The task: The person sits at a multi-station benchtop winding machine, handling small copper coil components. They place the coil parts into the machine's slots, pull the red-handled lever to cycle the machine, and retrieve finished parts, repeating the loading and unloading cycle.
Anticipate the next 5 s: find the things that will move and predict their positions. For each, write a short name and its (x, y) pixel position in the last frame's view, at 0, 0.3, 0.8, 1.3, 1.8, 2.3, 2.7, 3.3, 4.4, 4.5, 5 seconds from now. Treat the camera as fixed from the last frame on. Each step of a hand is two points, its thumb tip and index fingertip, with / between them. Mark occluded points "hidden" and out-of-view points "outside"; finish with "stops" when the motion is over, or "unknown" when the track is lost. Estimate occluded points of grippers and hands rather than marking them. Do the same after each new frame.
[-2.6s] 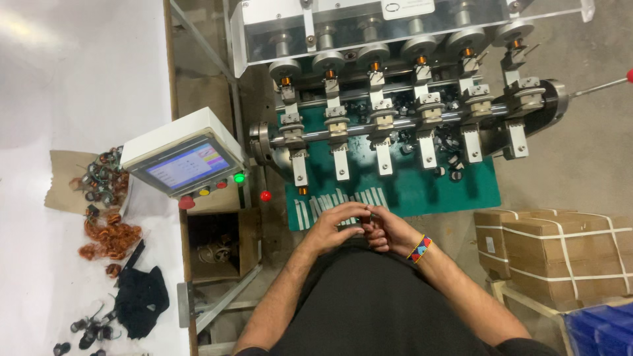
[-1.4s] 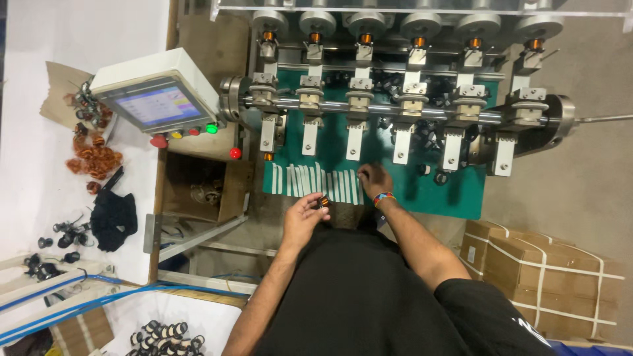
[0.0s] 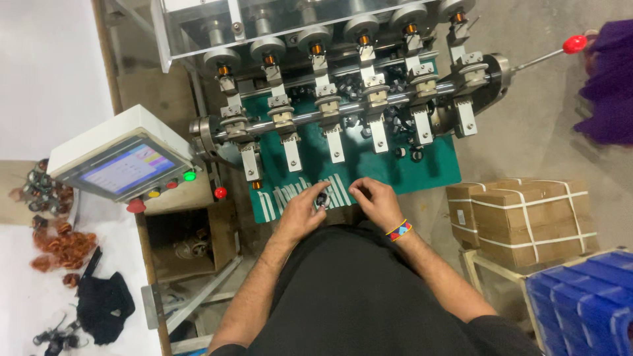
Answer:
copper coil on black bobbin: (321, 200) (340, 196) (343, 183) (367, 184) hidden hidden hidden hidden hidden hidden hidden
copper coil on black bobbin: (256, 184) (256, 184) (256, 184) (256, 184) (256, 184) (283, 215) (316, 187) (350, 178) (316, 202) (322, 202) (325, 201)
white tape strip: (348, 194) (343, 191) (344, 182) hidden hidden hidden hidden hidden hidden hidden hidden
white tape strip: hidden hidden hidden hidden hidden hidden (324, 203) (346, 196) (322, 200) (329, 216) (332, 203)
left hand: (323, 210)/(327, 183) (346, 202)/(334, 180) (345, 191)/(326, 172) (285, 172)/(277, 171) (248, 181)/(252, 184) (282, 221)/(281, 204) (316, 192)/(318, 175) (347, 186)/(342, 173) (317, 212)/(321, 193) (321, 211)/(326, 195) (317, 198)/(326, 191)
right hand: (349, 191)/(351, 188) (348, 190)/(347, 187) (352, 194)/(346, 169) (365, 186)/(365, 181) (297, 187)/(297, 176) (299, 196)/(300, 216) (331, 200)/(327, 211) (350, 206)/(352, 210) (325, 201)/(324, 189) (332, 206)/(333, 193) (337, 202)/(336, 201)

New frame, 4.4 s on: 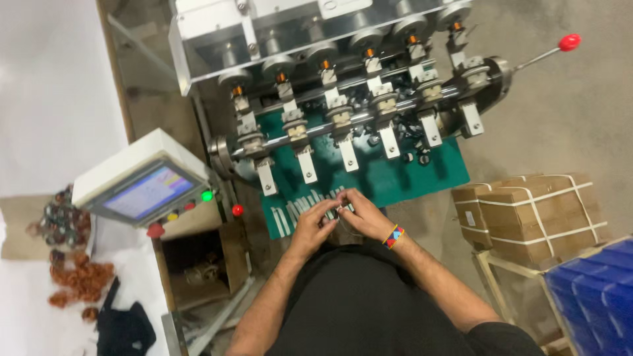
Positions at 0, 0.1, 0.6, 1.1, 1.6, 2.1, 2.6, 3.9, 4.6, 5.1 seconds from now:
copper coil on black bobbin: (334, 211) (340, 211) (343, 209) (371, 192) (422, 186) hidden hidden hidden hidden hidden
white tape strip: (338, 210) (347, 225) (348, 211) (371, 187) hidden hidden hidden hidden hidden hidden
empty black bobbin: hidden hidden hidden hidden hidden hidden hidden hidden (419, 165) (473, 141)
empty black bobbin: hidden hidden hidden hidden hidden hidden hidden (362, 185) (381, 194) (398, 196)
left hand: (335, 222)/(337, 202) (339, 220)/(343, 204) (333, 208)/(341, 201) (367, 204)/(360, 174) (407, 191)/(406, 195) (383, 152)/(383, 116) (377, 147)/(374, 136) (365, 161)/(374, 158) (395, 174)/(400, 185) (401, 183)/(401, 175)
right hand: (341, 210)/(339, 199) (348, 215)/(348, 202) (354, 210)/(352, 209) (382, 194)/(379, 185) (428, 196)/(421, 180) (427, 176)/(433, 172) (457, 224)/(453, 226) (381, 183)/(383, 178) (405, 183)/(409, 167) (462, 152)/(450, 152)

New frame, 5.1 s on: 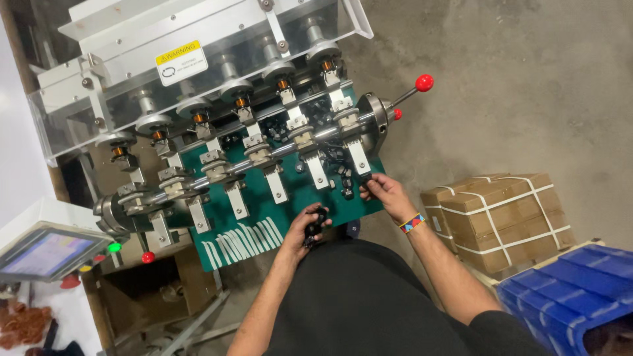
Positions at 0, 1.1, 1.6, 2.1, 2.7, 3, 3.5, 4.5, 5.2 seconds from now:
empty black bobbin: hidden hidden (300, 216) (287, 212) (284, 208) stops
empty black bobbin: hidden hidden hidden hidden (270, 238) (259, 247) (245, 223) stops
empty black bobbin: (314, 228) (308, 230) (291, 230) (275, 255) (262, 252) (238, 269) (235, 284) (216, 286) (179, 261)
left hand: (315, 216)/(320, 205) (312, 210)/(311, 204) (307, 220)/(302, 209) (277, 228)/(283, 227) (272, 224)/(278, 219) (245, 236)/(260, 236) (250, 260)/(257, 250) (227, 263)/(235, 266) (189, 258)/(211, 254)
right hand: (372, 182)/(364, 180) (331, 200)/(331, 193) (328, 192)/(326, 193) (300, 209)/(296, 207) (282, 238)/(281, 228) (264, 244)/(266, 236) (266, 218)/(265, 216) (226, 228)/(228, 225) (194, 256)/(198, 248)

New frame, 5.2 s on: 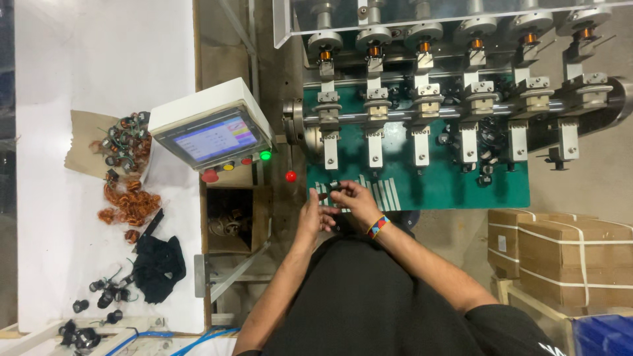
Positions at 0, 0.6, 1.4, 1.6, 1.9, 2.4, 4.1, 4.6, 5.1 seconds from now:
short lever with red ball knob: (291, 175) (291, 175) (291, 175) (291, 175) (291, 175) (291, 175) (281, 151) (279, 154) (277, 161)
empty black bobbin: (334, 188) (330, 175) (314, 60) stops
left hand: (315, 191)/(327, 196) (336, 214)/(337, 219) (330, 244)/(329, 251) (334, 234)/(330, 247) (335, 239)/(330, 253) (354, 206)/(352, 221) (283, 140)/(294, 147) (279, 138)/(291, 151) (278, 149)/(285, 162)
right hand: (330, 190)/(331, 184) (324, 175)/(330, 173) (401, 238)/(398, 233) (419, 226)/(413, 224) (444, 214)/(442, 215) (492, 228)/(483, 226) unknown

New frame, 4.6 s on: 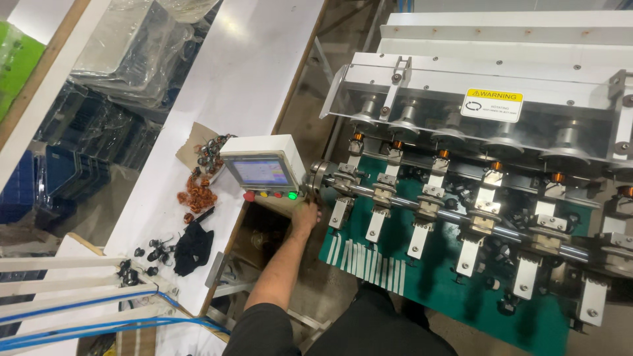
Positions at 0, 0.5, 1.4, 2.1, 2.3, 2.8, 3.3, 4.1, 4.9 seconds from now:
short lever with red ball knob: (308, 202) (307, 206) hidden (309, 221) stops
bunch of white-taped coils: (506, 304) (506, 304) (506, 304) (517, 283) hidden hidden hidden hidden (276, 343)
left hand: (314, 189)/(322, 202) (313, 197)/(317, 209) (289, 190)/(307, 195) (359, 305)/(349, 310) (359, 300)/(350, 307) (356, 309)/(349, 312) (361, 307)/(355, 307) (353, 315)/(350, 309) outside

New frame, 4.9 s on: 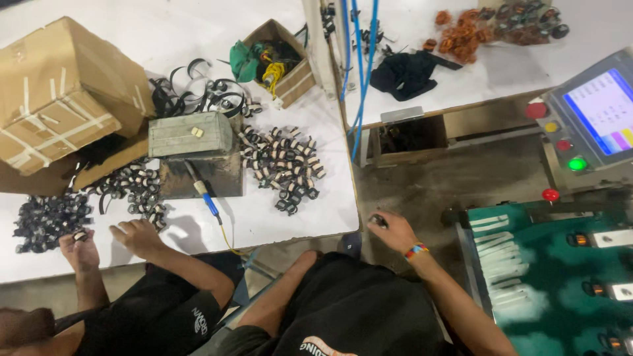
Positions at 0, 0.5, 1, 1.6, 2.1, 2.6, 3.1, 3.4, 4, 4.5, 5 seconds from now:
bunch of white-taped coils: (379, 221) (327, 204) hidden hidden hidden hidden hidden hidden hidden hidden hidden
left hand: (331, 256)/(333, 253) (335, 244)/(335, 237) (328, 200)/(335, 189) (391, 199)/(390, 183) (442, 272)/(431, 265) (413, 251)/(406, 244) (413, 242)/(411, 237) (414, 244)/(411, 240) (401, 230)/(398, 228) (407, 212)/(403, 210) (414, 218)/(411, 216)
right hand: (370, 225)/(371, 216) (331, 203)/(337, 186) (449, 353)/outside outside outside outside outside (631, 352)/outside outside outside outside

